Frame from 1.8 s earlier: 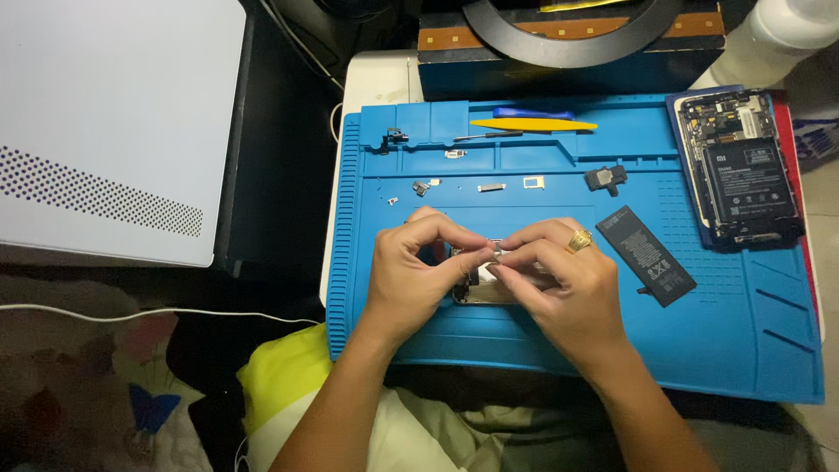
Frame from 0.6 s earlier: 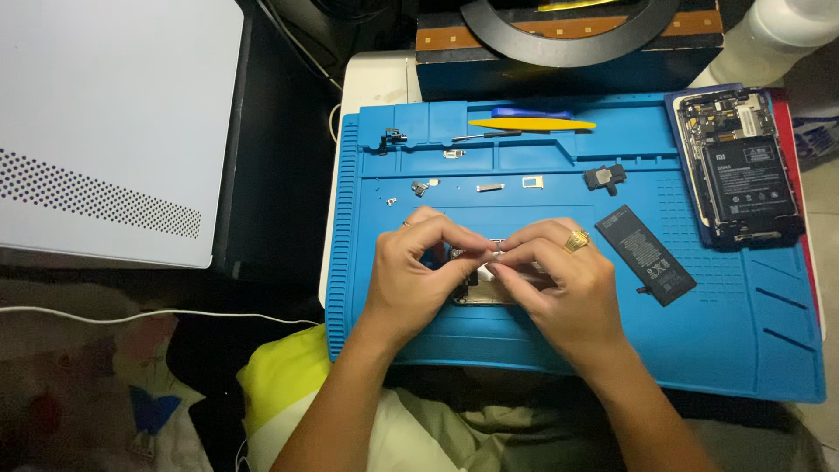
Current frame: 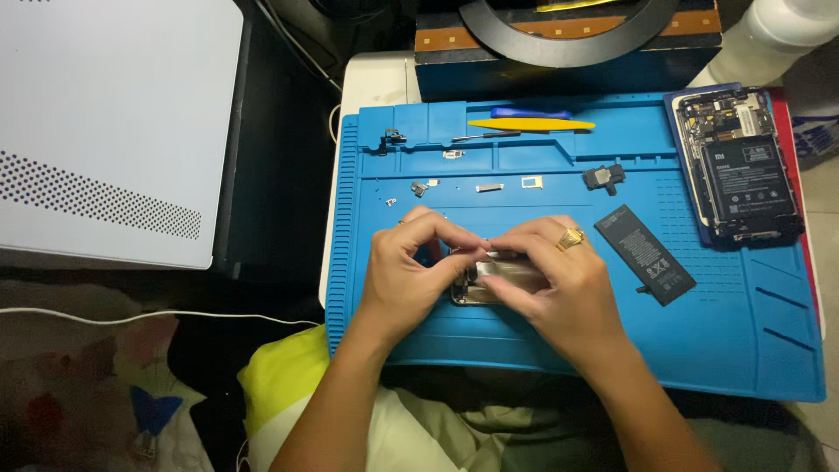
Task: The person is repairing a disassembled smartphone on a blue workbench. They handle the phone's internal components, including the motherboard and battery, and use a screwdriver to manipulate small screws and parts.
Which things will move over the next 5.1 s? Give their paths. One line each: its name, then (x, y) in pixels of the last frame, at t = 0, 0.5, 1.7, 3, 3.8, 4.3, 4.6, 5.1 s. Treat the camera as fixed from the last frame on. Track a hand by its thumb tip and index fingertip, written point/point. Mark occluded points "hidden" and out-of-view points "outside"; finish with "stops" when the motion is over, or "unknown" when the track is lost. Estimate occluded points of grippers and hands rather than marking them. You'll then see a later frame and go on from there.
left hand: (486, 252)/(478, 246) (447, 241)/(448, 233) (453, 246)/(454, 242) (459, 253)/(467, 241) (454, 255)/(471, 241) (426, 229)/(425, 219) (437, 250)/(438, 238) (421, 226)/(425, 215)
right hand: (485, 271)/(492, 247) (478, 296)/(490, 245) (480, 292)/(484, 248) (481, 295)/(483, 247) (481, 295)/(483, 247) (482, 293)/(475, 245) (479, 287)/(462, 253) (478, 283)/(462, 245)

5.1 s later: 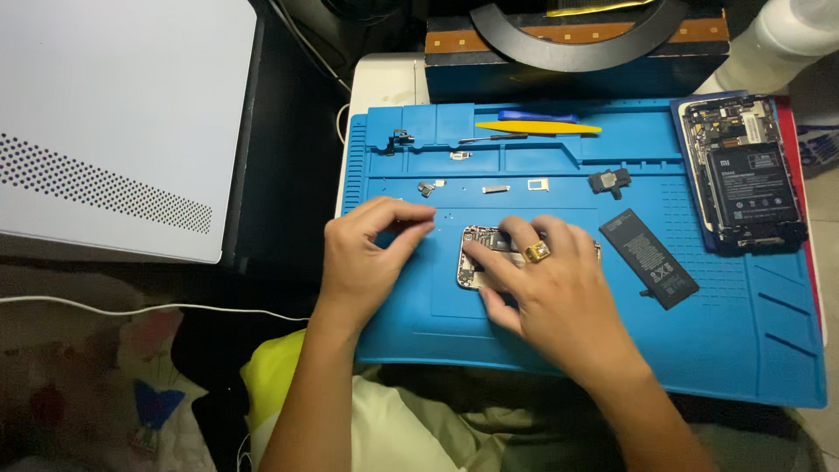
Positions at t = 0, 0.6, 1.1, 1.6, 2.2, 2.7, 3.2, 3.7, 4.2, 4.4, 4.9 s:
tiny thin metal piece: hidden (432, 226) (439, 229) (489, 250) (496, 255) stops
left hand: (429, 225)/(433, 215) (428, 227)/(423, 216) (434, 230)/(428, 220) (483, 252)/(478, 245) (490, 254)/(486, 245) (493, 256)/(486, 249) stops
right hand: (483, 283)/(468, 245) (486, 292)/(479, 239) (482, 298)/(484, 245) (498, 266)/(499, 250) (503, 262)/(505, 264) stops

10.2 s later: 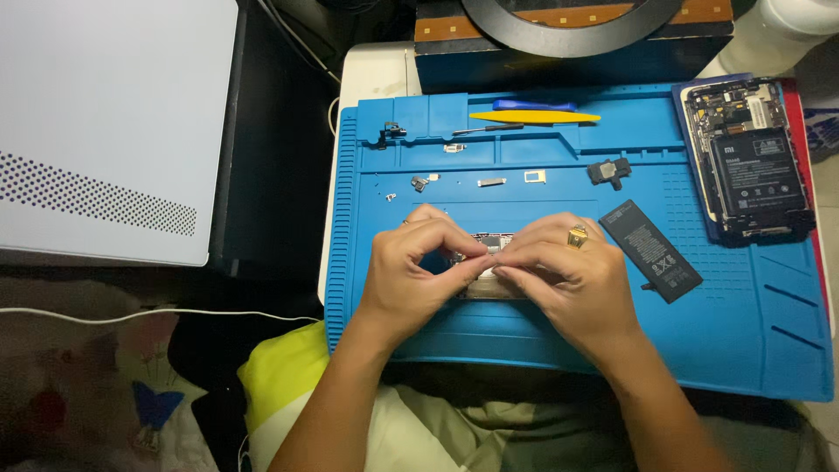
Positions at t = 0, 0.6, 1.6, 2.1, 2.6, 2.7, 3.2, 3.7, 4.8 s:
opened silver phone chassis: (514, 266) (516, 262) (522, 251) stops
left hand: (490, 256)/(483, 253) (467, 249)/(464, 243) (462, 247)/(463, 233) (469, 254)/(472, 243) (478, 254)/(477, 250) (472, 255)/(478, 248) (466, 255)/(483, 245) (465, 252)/(478, 240) (401, 209)/(404, 198)
right hand: (497, 264)/(497, 265) (492, 296)/(496, 240) (493, 276)/(506, 232) (492, 277)/(505, 232) (493, 274)/(505, 233) (492, 275)/(505, 231) (492, 276)/(505, 233) (492, 274)/(484, 245) (486, 269)/(472, 252)

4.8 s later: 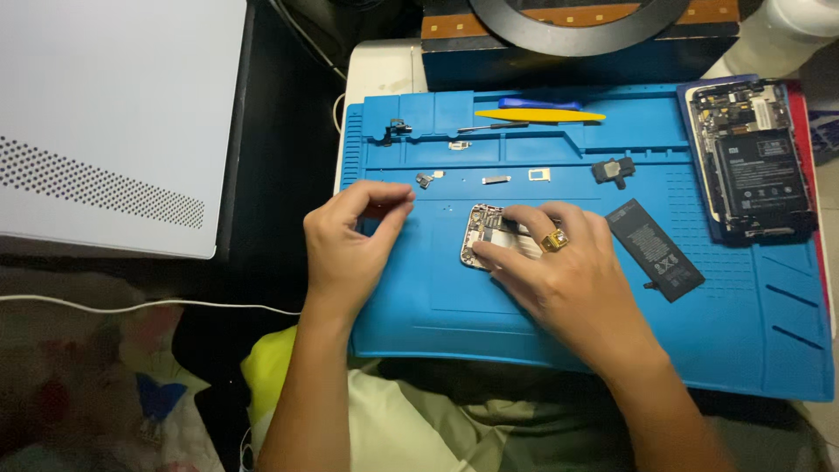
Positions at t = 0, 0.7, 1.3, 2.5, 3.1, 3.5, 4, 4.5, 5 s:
tiny thin metal piece: hidden hidden (471, 226) (494, 244) stops
left hand: (408, 205)/(410, 194) (407, 211)/(410, 195) (466, 232)/(455, 215) (489, 242)/(479, 231) (489, 242)/(479, 230) (491, 246)/(482, 232) (491, 244)/(483, 233) stops
right hand: (491, 265)/(477, 248) (495, 268)/(477, 247) (484, 259)/(488, 233) (493, 256)/(499, 257) stops

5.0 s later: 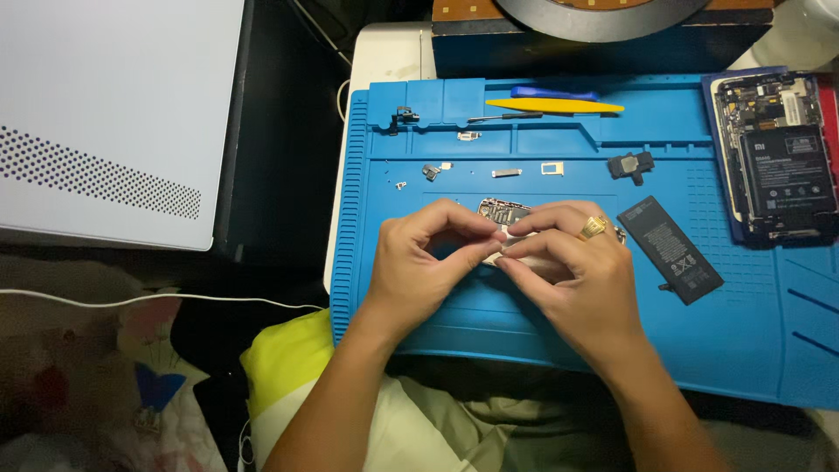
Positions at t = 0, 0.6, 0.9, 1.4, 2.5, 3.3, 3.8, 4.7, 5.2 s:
opened silver phone chassis: (539, 241) (542, 240) (542, 240) (543, 241) (543, 242) (543, 241) (542, 243) (522, 251) (518, 266)
tiny thin metal piece: (502, 243) hidden hidden hidden hidden hidden hidden (451, 201) (467, 223)
left hand: (500, 246)/(497, 233) (469, 230)/(468, 224) (474, 231)/(473, 225) (476, 233)/(477, 227) (487, 245)/(489, 239) (473, 244)/(485, 235) (471, 242)/(481, 225) (442, 203)/(439, 191) (460, 218)/(454, 213)
right hand: (500, 253)/(509, 255) (493, 258)/(501, 226) (494, 256)/(499, 232) (493, 257)/(502, 232) (494, 255)/(502, 232) (495, 257)/(500, 233) (499, 263)/(508, 224) (510, 287)/(516, 232) (503, 282)/(507, 237)

